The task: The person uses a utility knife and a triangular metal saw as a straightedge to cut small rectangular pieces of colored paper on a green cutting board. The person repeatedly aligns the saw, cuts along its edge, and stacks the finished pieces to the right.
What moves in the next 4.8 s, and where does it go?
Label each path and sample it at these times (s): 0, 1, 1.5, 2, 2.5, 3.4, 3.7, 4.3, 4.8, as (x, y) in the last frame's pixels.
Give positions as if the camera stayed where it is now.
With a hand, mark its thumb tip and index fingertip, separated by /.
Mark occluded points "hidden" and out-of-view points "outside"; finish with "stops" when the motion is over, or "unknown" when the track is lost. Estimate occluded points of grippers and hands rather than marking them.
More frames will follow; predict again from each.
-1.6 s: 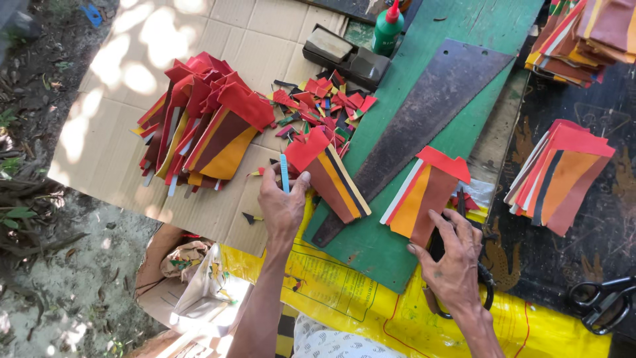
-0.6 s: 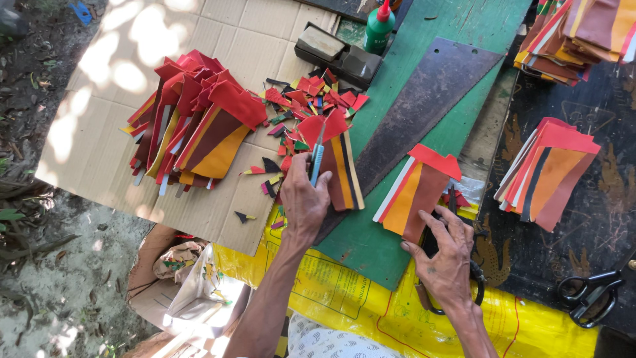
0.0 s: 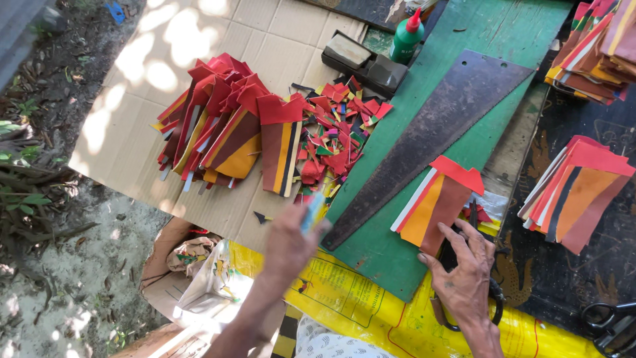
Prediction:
light blue utility knife: (311, 212) (315, 198) (369, 261) (351, 265) (340, 270) stops
triangular metal saw blade: (437, 127) (435, 124) (456, 156) (447, 157) (440, 161) stops
red-topped brown and orange paper piece with white stripe: (437, 204) (432, 205) (407, 192) (404, 180) (422, 217) (421, 206) (426, 195) stops
left hand: (326, 222)/(308, 215) (333, 214)/(327, 211) (383, 273)/(386, 273) (366, 276)/(369, 276) (356, 275)/(357, 277) (359, 275)/(355, 288) stops
right hand: (421, 260)/(441, 226) (419, 261)/(438, 228) (416, 256)/(432, 223) (417, 247)/(435, 212) (416, 247)/(436, 214) (416, 237)/(437, 180) (415, 234)/(427, 157) (414, 235)/(432, 159) (414, 239)/(431, 162)

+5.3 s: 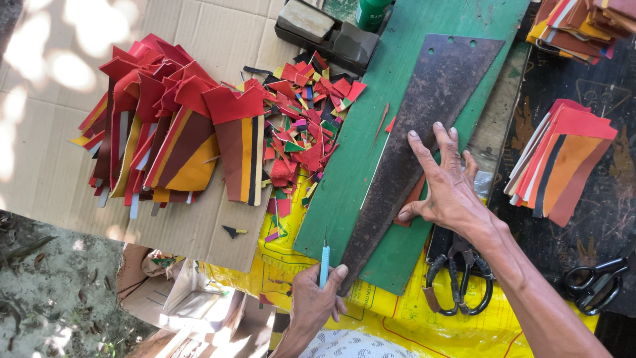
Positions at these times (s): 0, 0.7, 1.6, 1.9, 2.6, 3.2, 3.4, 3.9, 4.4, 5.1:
light blue utility knife: (325, 266) (326, 266) (325, 266) (324, 267) (324, 266) (306, 271) (303, 226) (392, 140) (394, 137) (386, 158)
left hand: (345, 267)/(342, 281) (345, 267)/(342, 281) (344, 267)/(341, 282) (343, 267)/(340, 281) (344, 267)/(341, 283) (327, 267)/(322, 266) (315, 230)/(317, 221) (396, 141)/(396, 135) (397, 138)/(395, 140) (384, 164)/(383, 165)
right hand: (397, 225)/(411, 138) (398, 224)/(411, 137) (396, 226)/(412, 137) (397, 228)/(410, 138) (394, 222)/(412, 138) (387, 198)/(413, 136) (393, 183)/(410, 134) (409, 180)/(408, 124) (409, 178)/(408, 125) (400, 177)/(408, 125)

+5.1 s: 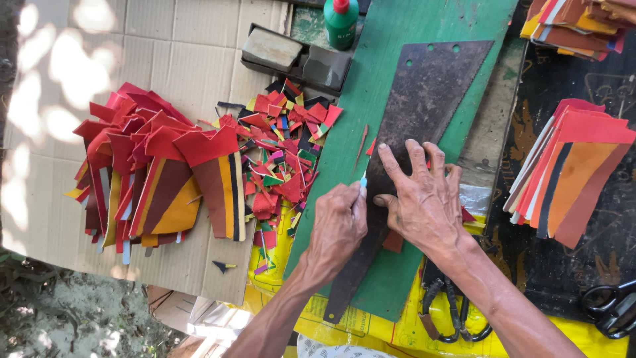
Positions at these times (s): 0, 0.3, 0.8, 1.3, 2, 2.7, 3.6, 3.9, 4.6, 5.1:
light blue utility knife: (363, 185) (364, 170) (368, 159) (370, 157) (362, 177) (370, 156) (366, 162) (368, 160) (336, 168) (362, 152)
left hand: (361, 192)/(361, 193) (363, 176)/(364, 167) (369, 161)/(368, 161) (368, 166)/(367, 171) (362, 178)/(363, 176) (369, 163)/(369, 169) (361, 164)/(362, 159) (368, 163)/(367, 161) (341, 175)/(343, 168) (370, 158)/(360, 133)
right hand: (382, 202)/(383, 148) (382, 203)/(383, 149) (385, 200)/(381, 148) (386, 200)/(381, 147) (381, 199)/(382, 150) (383, 191)/(383, 149) stops

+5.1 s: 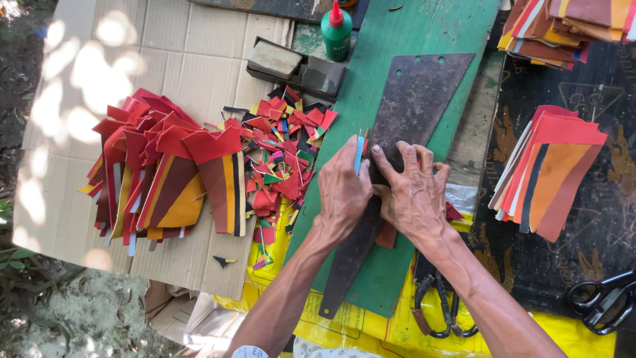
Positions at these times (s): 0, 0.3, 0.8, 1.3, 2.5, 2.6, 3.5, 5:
light blue utility knife: (359, 155) (329, 140) (272, 220) (272, 276) (254, 238) (267, 240) (325, 293) (322, 289)
triangular metal saw blade: (390, 157) (388, 159) (393, 160) (380, 141) (374, 119) (382, 118) (416, 149) (416, 140)
red-topped brown and orange paper piece with white stripe: (386, 237) (386, 237) (386, 237) (386, 237) (399, 186) (400, 186) (395, 213) (395, 213)
thin brown paper strip: (365, 139) (356, 132) (320, 149) stops
left hand: (366, 161)/(357, 138) (337, 139)/(329, 122) (297, 217)/(288, 218) (301, 284)/(291, 275) (278, 235)/(287, 228) (290, 241)/(300, 236) (345, 287)/(346, 303) (344, 280)/(341, 303)
right hand: (379, 191)/(375, 150) (376, 190)/(376, 150) (391, 160)/(371, 140) (434, 209)/(425, 198) (430, 183)/(448, 154) (429, 184)/(447, 153) (397, 187)/(403, 159) (393, 194)/(402, 154)

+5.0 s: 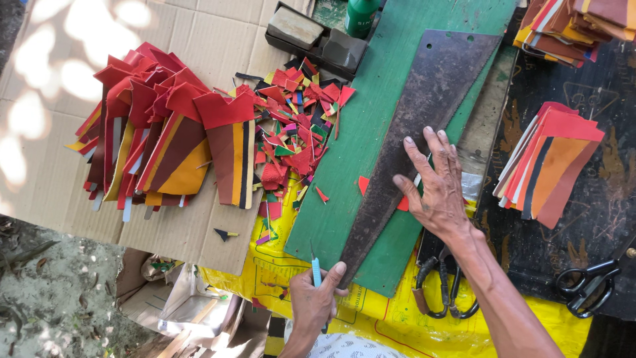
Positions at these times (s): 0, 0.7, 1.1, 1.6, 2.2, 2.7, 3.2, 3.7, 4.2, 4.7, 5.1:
light blue utility knife: (317, 273) (314, 274) (314, 273) (315, 274) (317, 277) (317, 277) (317, 277) (318, 279) (316, 277) (317, 276) (328, 223)
left hand: (340, 265)/(334, 288) (339, 268)/(333, 288) (340, 267)/(334, 289) (340, 268)/(334, 289) (343, 272)/(337, 288) (342, 272)/(336, 290) (343, 272)/(336, 290) (346, 274)/(338, 289) (343, 272)/(336, 291) (340, 270)/(335, 292) (330, 231)/(332, 217)
right hand: (395, 178)/(407, 140) (399, 206)/(402, 150) (400, 206)/(403, 148) (400, 205)/(404, 149) (402, 206)/(403, 149) (403, 207)/(404, 152) (403, 207)/(404, 153) (401, 208)/(403, 152) (389, 210)/(404, 152) (379, 199)/(408, 148) (381, 195)/(407, 139)

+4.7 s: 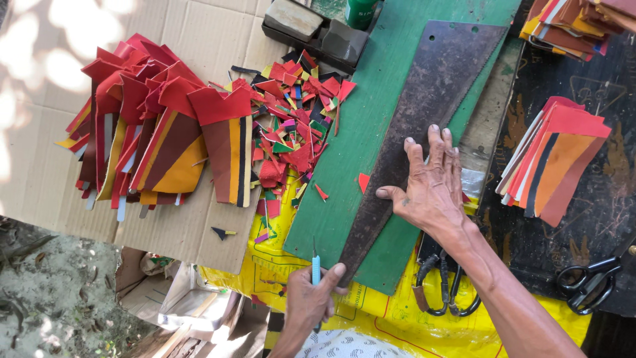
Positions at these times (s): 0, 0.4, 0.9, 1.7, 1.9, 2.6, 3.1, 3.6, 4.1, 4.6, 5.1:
light blue utility knife: (316, 271) (327, 218) (369, 196) (366, 201) (366, 203) (369, 194) (366, 200) (359, 217) (367, 196) (346, 190) (292, 149)
left hand: (340, 265)/(335, 286) (329, 227)/(331, 212) (371, 204)/(371, 196) (365, 211)/(365, 204) (365, 214)/(364, 207) (369, 199)/(370, 187) (363, 211)/(364, 208) (357, 220)/(360, 209) (365, 203)/(365, 202) (361, 202)/(351, 193) (311, 150)/(300, 149)

